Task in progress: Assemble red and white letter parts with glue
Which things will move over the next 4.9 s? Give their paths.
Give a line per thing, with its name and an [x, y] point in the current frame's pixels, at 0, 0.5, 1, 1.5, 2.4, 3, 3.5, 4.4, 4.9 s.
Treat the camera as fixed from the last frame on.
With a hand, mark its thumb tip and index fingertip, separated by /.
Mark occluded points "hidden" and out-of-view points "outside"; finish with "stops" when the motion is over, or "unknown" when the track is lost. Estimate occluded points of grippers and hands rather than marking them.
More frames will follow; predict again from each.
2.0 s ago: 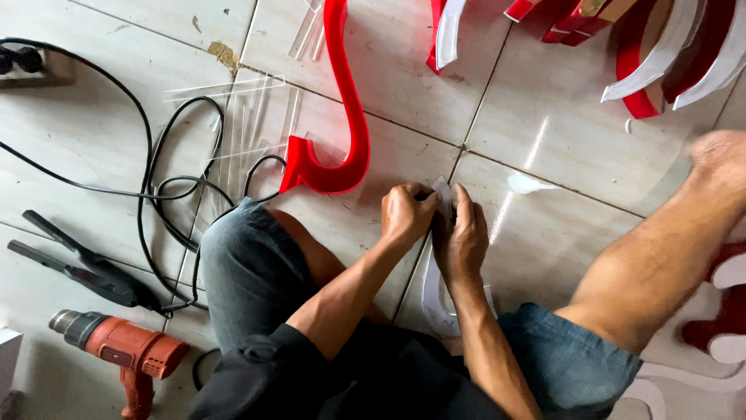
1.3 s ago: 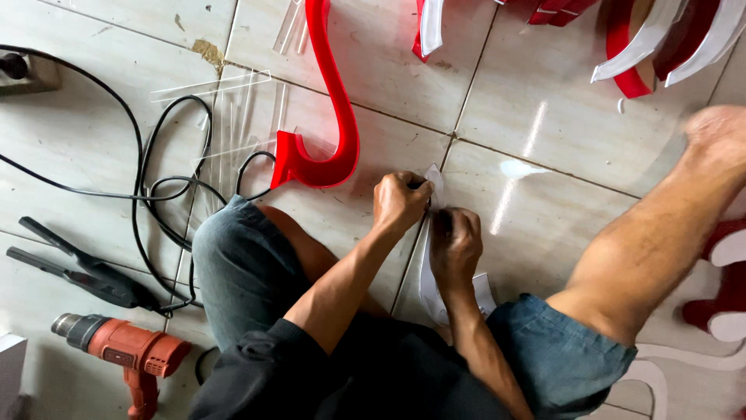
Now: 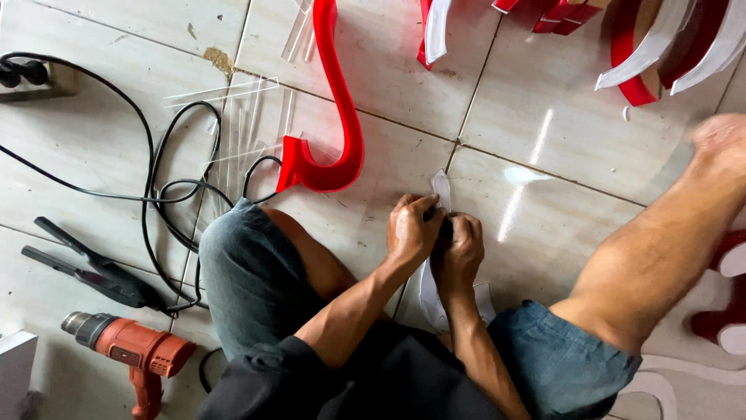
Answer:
small white glue bottle: [522, 175] [522, 175] [522, 175] [522, 175] [524, 177] [488, 220] [469, 224] [520, 206] [522, 199]
right hand: [443, 224]/[444, 225] [442, 225]/[442, 227] [440, 228]/[443, 226] [503, 204]/[531, 191] [510, 195]/[559, 177] [484, 235]/[487, 216] [461, 231]/[464, 219] [508, 214]/[523, 202] [512, 218]/[539, 199]

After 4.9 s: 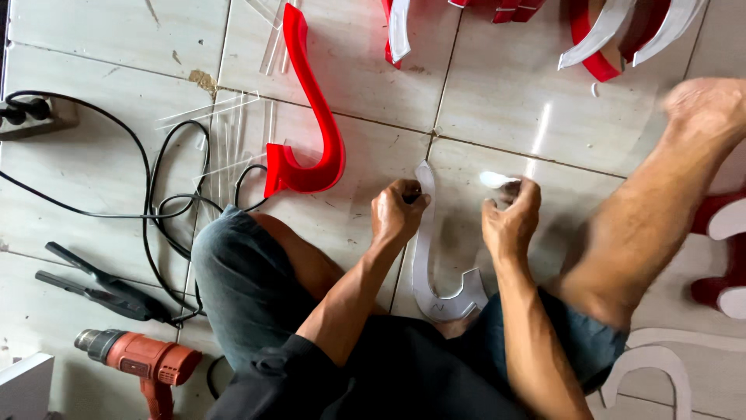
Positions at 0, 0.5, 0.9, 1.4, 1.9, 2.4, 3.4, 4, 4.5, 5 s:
small white glue bottle: [497, 181] [492, 181] [492, 181] [492, 181] [492, 181] [492, 181] [492, 181] [492, 181] [492, 181] [480, 213]
left hand: [427, 199]/[417, 187] [426, 199]/[416, 188] [430, 196]/[418, 189] [416, 182]/[407, 178] [415, 181]/[406, 178] [415, 181]/[407, 178] [415, 180]/[408, 174] [424, 200]/[422, 194] stops
right hand: [491, 201]/[515, 180] [423, 217]/[429, 210] [425, 215]/[429, 217] [427, 213]/[431, 212] [426, 211]/[426, 215] [425, 213]/[425, 213] [424, 213]/[425, 216] [428, 214]/[429, 222] [484, 211]/[504, 200] [462, 228]/[470, 212]

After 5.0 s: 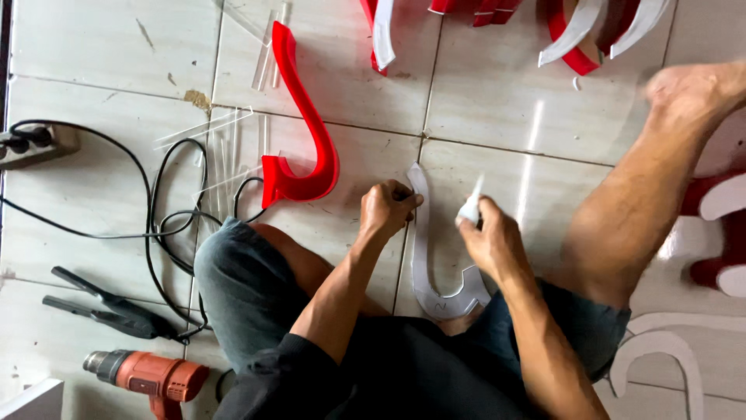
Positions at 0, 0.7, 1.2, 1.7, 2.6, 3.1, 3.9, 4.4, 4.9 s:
white curved letter backing: [420, 259] [433, 252] [436, 254] [425, 260] [402, 262] [404, 262] [410, 254] stops
small white glue bottle: [471, 208] [443, 232] [449, 239] [502, 186] [500, 174] stops
left hand: [421, 199]/[411, 196] [425, 199]/[412, 197] [426, 198]/[413, 197] [423, 198]/[411, 197] [414, 200]/[409, 194] [412, 202]/[407, 196] [416, 203]/[409, 196] [415, 203]/[411, 198] [392, 193]/[387, 181]
right hand: [455, 224]/[462, 207] [439, 238]/[438, 224] [448, 249]/[443, 238] [494, 194]/[508, 185] [409, 185]/[421, 170] [412, 186]/[428, 172] [416, 184]/[429, 169] [416, 188]/[432, 169] [403, 269]/[429, 236]

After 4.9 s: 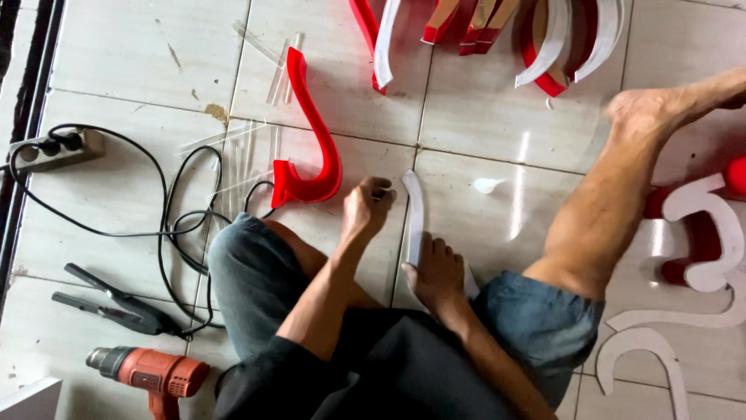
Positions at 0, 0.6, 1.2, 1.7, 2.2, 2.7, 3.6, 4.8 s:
white curved letter backing: [414, 250] [407, 234] [411, 222] [424, 194] [435, 165] [435, 165] [435, 165] [411, 192]
red curved letter shell: [322, 135] [322, 135] [318, 128] [288, 125] [277, 117] [424, 177] [461, 170] [451, 168]
left hand: [393, 194]/[388, 184] [332, 213]/[326, 155] [318, 194]/[310, 159] [305, 189]/[283, 152] [260, 202]/[273, 152] [347, 190]/[383, 194] [407, 183]/[407, 166] [403, 254]/[407, 242]
right hand: [403, 265]/[426, 235] [420, 254]/[409, 231] [412, 230]/[399, 222] [441, 168]/[433, 156] [385, 138]/[402, 114] [466, 217]/[473, 186] [440, 222]/[461, 197] [414, 218]/[445, 187]

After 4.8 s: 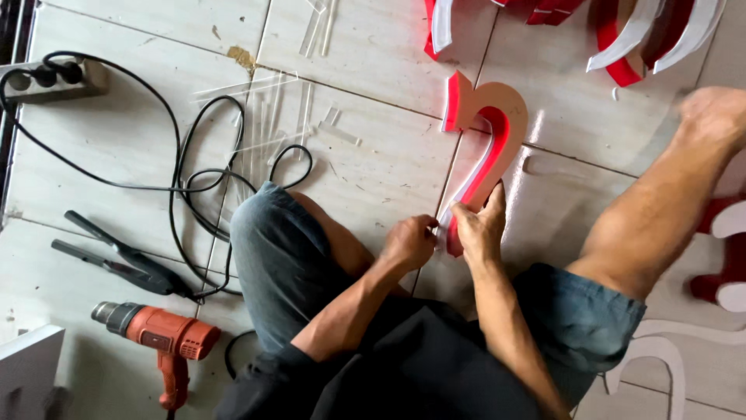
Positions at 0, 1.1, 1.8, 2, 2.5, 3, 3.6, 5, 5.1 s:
white curved letter backing: [471, 182] [466, 185] [470, 179] [472, 169] [467, 172] [468, 180] [483, 172] stops
left hand: [433, 238]/[437, 226] [440, 241]/[447, 229] [441, 243]/[449, 230] [445, 245]/[454, 233] [439, 241]/[451, 231] [439, 266]/[440, 234] [449, 257]/[450, 225] stops

